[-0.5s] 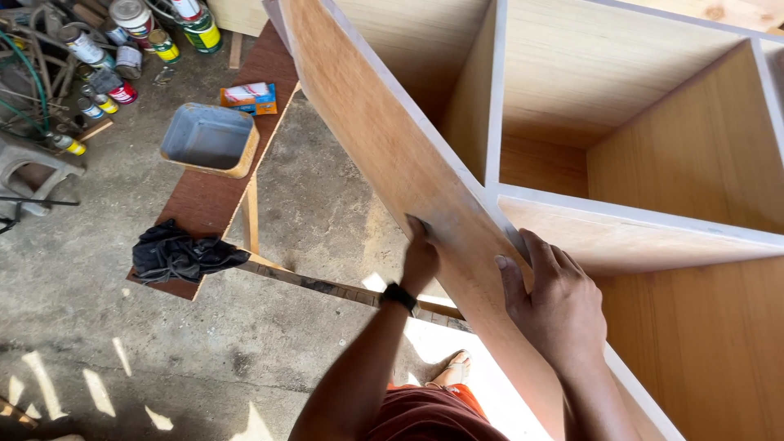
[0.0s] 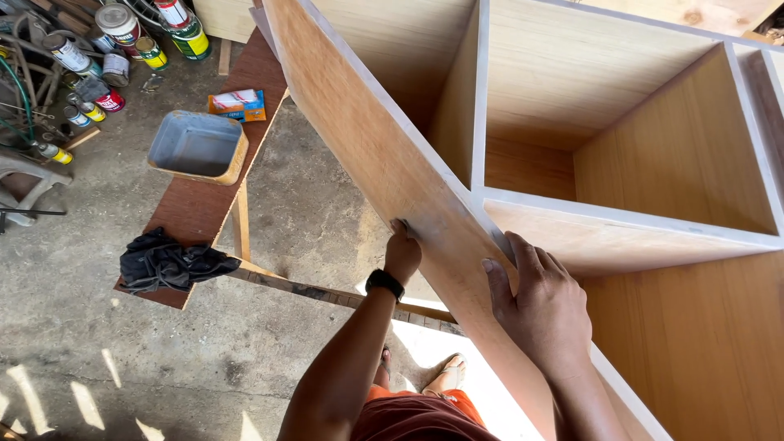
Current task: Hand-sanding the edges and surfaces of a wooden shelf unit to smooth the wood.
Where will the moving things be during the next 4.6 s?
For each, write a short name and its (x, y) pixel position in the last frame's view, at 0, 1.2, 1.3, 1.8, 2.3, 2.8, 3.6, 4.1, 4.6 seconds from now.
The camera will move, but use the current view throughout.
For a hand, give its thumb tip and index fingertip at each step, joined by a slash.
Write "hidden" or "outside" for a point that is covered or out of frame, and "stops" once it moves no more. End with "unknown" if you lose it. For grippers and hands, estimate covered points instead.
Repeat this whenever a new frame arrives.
small gray sandpaper piece: (404, 228) (402, 229) (417, 241) (414, 232) (402, 217) (411, 228) (404, 235) (414, 251) (414, 254)
left hand: (405, 244)/(391, 217) (406, 248)/(389, 219) (423, 263)/(407, 230) (426, 240)/(405, 215) (408, 218)/(397, 200) (421, 246)/(400, 215) (403, 236)/(397, 225) (410, 242)/(436, 250) (420, 255)/(421, 241)

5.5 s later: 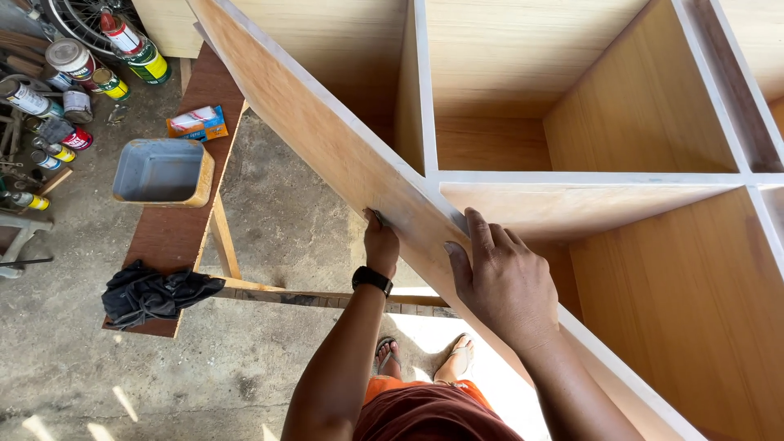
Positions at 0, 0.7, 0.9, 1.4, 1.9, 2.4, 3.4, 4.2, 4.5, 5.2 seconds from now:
small gray sandpaper piece: (376, 217) (407, 221) (378, 194) (400, 199) (431, 214) (426, 208) (386, 191) (399, 205) (383, 192) (338, 201)
left hand: (379, 219)/(366, 203) (425, 251)/(401, 213) (390, 206)/(366, 186) (416, 205)/(391, 176) (464, 264)/(440, 221) (439, 256)/(431, 204) (401, 220)/(377, 178) (410, 240)/(396, 198) (395, 223)/(377, 184) (339, 228)/(335, 198)
right hand: (454, 247)/(474, 214) (455, 245)/(475, 215) (454, 244)/(474, 215) (457, 247)/(474, 215) (463, 243)/(474, 213) (498, 239)/(485, 209) (498, 248)/(482, 209) stops

